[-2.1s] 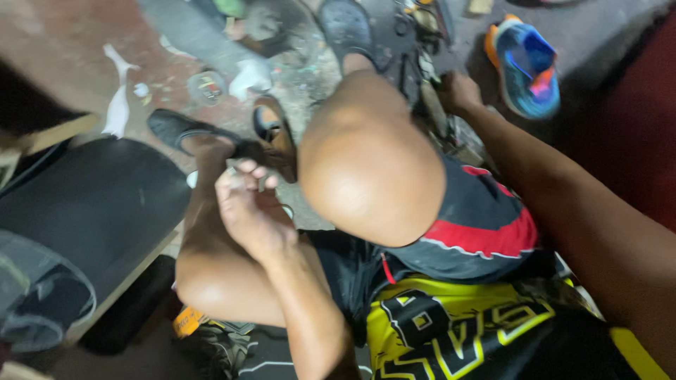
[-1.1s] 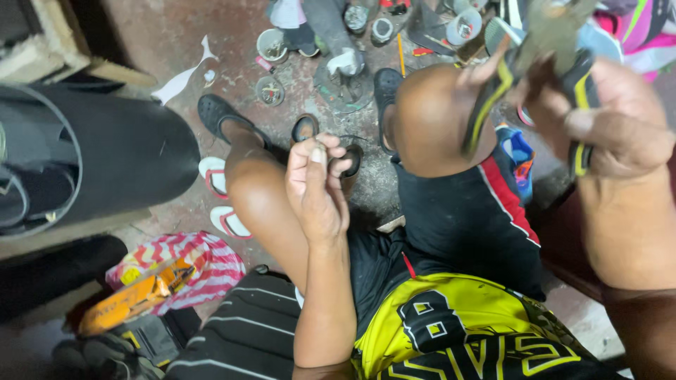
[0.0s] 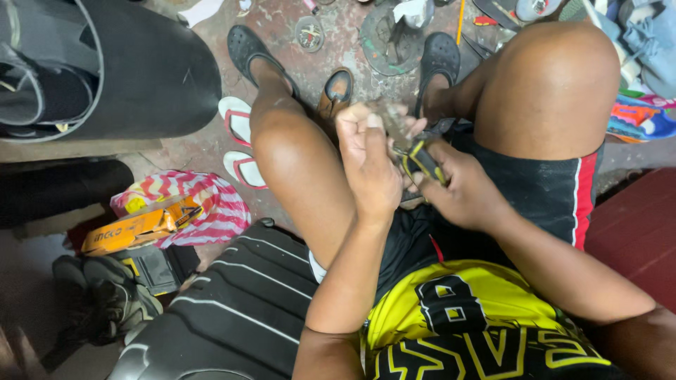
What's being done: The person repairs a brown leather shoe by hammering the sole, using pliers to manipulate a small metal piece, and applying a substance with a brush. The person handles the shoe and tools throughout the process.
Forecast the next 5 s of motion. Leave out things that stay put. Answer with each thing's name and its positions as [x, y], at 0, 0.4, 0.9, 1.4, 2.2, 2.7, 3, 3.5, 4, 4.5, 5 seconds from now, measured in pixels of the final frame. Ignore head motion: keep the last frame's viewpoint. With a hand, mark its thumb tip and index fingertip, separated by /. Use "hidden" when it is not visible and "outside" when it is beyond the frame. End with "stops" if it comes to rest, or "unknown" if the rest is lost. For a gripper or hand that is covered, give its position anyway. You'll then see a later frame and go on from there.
pliers with black and yellow handles: [408, 148] [422, 139] [422, 141] [425, 142] [426, 144] [423, 146] [425, 146] [428, 145] [430, 148] [432, 144] [465, 133]
small metal piece: [401, 113] [405, 119] [406, 125] [408, 125] [409, 128] [406, 129] [407, 129] [412, 128] [418, 132] [412, 123] [406, 121]
left hand: [373, 117]/[375, 112] [401, 124]/[398, 123] [408, 131]/[402, 132] [407, 134]/[402, 135] [408, 136]/[405, 139] [407, 134]/[403, 140] [407, 134]/[403, 141] [412, 140]/[407, 143] [419, 139]/[414, 141] [405, 132]/[410, 131] [403, 126]/[414, 123]
right hand: [417, 182]/[415, 172] [425, 166]/[414, 166] [427, 170]/[423, 157] [426, 171]/[429, 158] [428, 170]/[431, 157] [425, 174]/[425, 163] [426, 175]/[428, 165] [424, 175]/[423, 157] [414, 172]/[423, 186] [424, 162]/[413, 174] [452, 159]/[437, 157]

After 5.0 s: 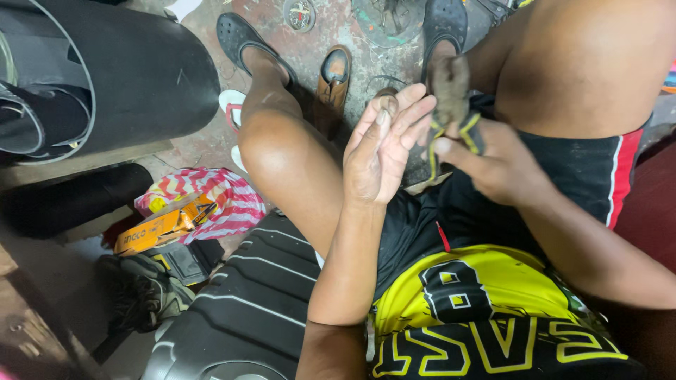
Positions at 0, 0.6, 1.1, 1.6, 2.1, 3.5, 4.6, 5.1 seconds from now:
pliers with black and yellow handles: [453, 114] [633, 80] [615, 59] [485, 132] [442, 147] [442, 146] [421, 149] [424, 152]
small metal piece: [386, 108] [384, 101] [398, 86] [452, 118] [416, 133] [425, 143] [402, 145] [403, 147]
left hand: [383, 114]/[396, 109] [381, 107]/[391, 112] [392, 91]/[403, 86] [445, 132]/[442, 127] [415, 144]/[412, 145] [427, 149]/[416, 151] [401, 153]/[396, 154] [400, 155]/[396, 154]
right hand: [440, 145]/[426, 142] [609, 70]/[591, 76] [617, 84]/[587, 92] [503, 172]/[478, 174] [452, 179]/[437, 174] [431, 176]/[442, 189] [416, 174]/[414, 152] [418, 184]/[422, 175]

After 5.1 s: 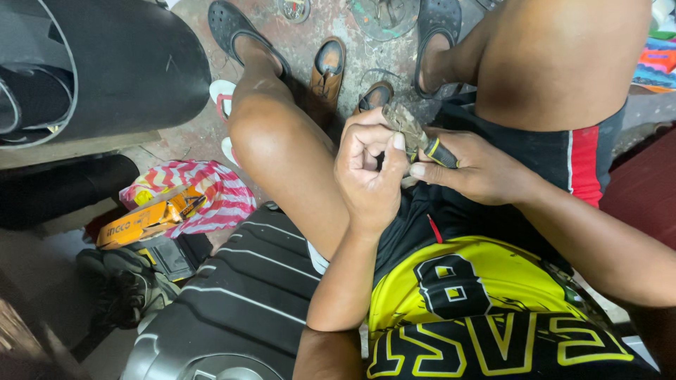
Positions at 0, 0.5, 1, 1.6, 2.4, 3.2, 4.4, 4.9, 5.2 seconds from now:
pliers with black and yellow handles: [421, 139] [418, 138] [420, 136] [432, 155] [418, 177] stops
small metal piece: [400, 131] [395, 128] [395, 126] [396, 144] [398, 166] hidden [396, 162] stops
left hand: [397, 139]/[394, 139] [393, 137]/[390, 135] [395, 133]/[391, 134] [413, 151]/[405, 154] [400, 170]/[395, 176] [406, 173]/[399, 177] [398, 168]/[392, 172] stops
right hand: [415, 172]/[418, 164] [414, 163]/[419, 160] [415, 161]/[420, 147] [417, 182]/[433, 199] [420, 203]/[417, 202] [417, 210]/[425, 216] [423, 205]/[420, 208] [424, 207]/[430, 208] [424, 203]/[429, 207]

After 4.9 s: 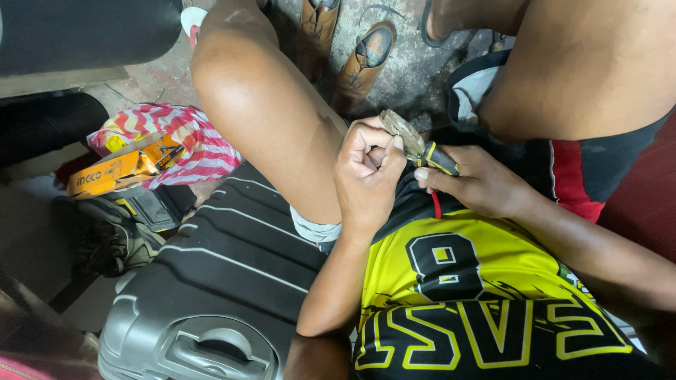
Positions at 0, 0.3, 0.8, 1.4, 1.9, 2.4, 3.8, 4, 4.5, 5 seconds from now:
pliers with black and yellow handles: [420, 148] [420, 146] [423, 146] [413, 145] [497, 110] [627, 15] hidden hidden hidden hidden
small metal piece: [398, 134] [396, 133] [402, 132] [387, 119] [373, 107] hidden hidden hidden outside outside
left hand: [399, 142]/[394, 147] [398, 140]/[392, 145] [405, 139]/[399, 145] [396, 137]/[390, 140] [371, 115]/[369, 116] [346, 45]/[330, 31] outside outside outside outside
right hand: [420, 178]/[426, 179] [420, 175]/[425, 178] [416, 173]/[428, 173] [403, 173]/[409, 174] [497, 137]/[469, 132] [599, 69]/[594, 65] outside outside [559, 19]/[571, 16] [609, 41]/[624, 45]

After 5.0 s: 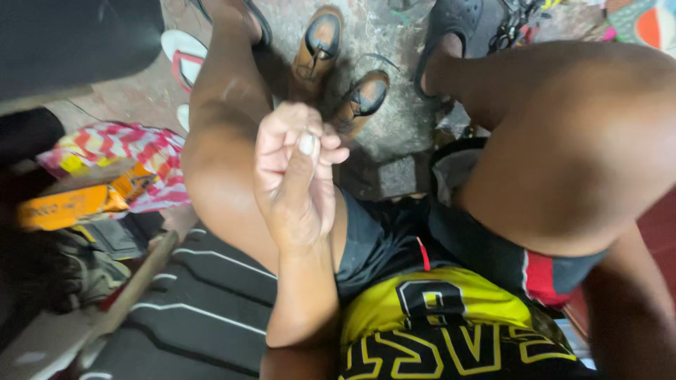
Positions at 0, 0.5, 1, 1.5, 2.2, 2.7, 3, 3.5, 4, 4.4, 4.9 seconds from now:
brown leather shoe: [315, 55] [315, 55] [315, 55] [315, 48] [260, 84] [298, 196] [311, 169] [349, 130] [311, 183] [306, 184] [322, 170]
awl with wooden handle: hidden hidden outside [338, 4] [523, 206] [464, 311] [474, 308] [466, 263] [423, 293] [415, 288] [409, 270]
left hand: [307, 141]/[303, 123] [230, 209]/[231, 203] [241, 208]/[242, 191] [242, 181]/[239, 168] [291, 146]/[289, 110] [333, 204]/[359, 176] [333, 199]/[367, 169] [373, 158]/[390, 141] [359, 182]/[383, 174] [358, 190]/[379, 182] [363, 178]/[382, 167]
right hand: [568, 135]/[579, 139] [532, 97]/[569, 105] [311, 11]/outside [347, 22]/outside [464, 211]/[484, 220] [427, 315]/[472, 299] [450, 320]/[473, 281] [445, 261]/[441, 239] [426, 319]/[436, 298] [417, 314]/[435, 297] [436, 302]/[436, 287]

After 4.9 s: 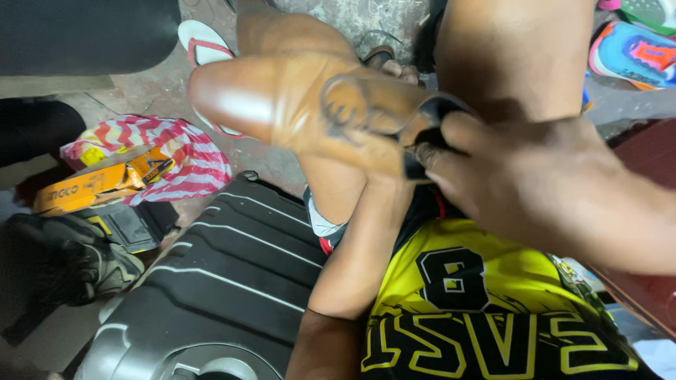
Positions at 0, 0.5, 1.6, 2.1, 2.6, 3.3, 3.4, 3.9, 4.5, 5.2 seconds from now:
brown leather shoe: [333, 111] [392, 77] [458, 26] [354, 74] [328, 101] [390, 67] [389, 67] [366, 72] [378, 93] [365, 107]
awl with wooden handle: [425, 154] hidden hidden [471, 164] [405, 211] [487, 123] [495, 120] [462, 159] [611, 162] [453, 75]
left hand: [374, 94]/[392, 81] [392, 103]/[407, 94] [398, 90]/[413, 78] [400, 91]/[415, 78] [385, 89]/[397, 78] [381, 100]/[389, 89] [379, 106]/[387, 95] [391, 109]/[397, 100] [389, 102]/[400, 95] [392, 102]/[416, 88]
right hand: [455, 182]/[454, 168] [471, 166]/[486, 159] [535, 113]/[546, 120] [485, 204]/[451, 146] [429, 245]/[403, 201] [475, 133]/[466, 108] [481, 126]/[475, 101] [447, 180]/[463, 135] [586, 169]/[594, 128] [424, 98]/[416, 90]

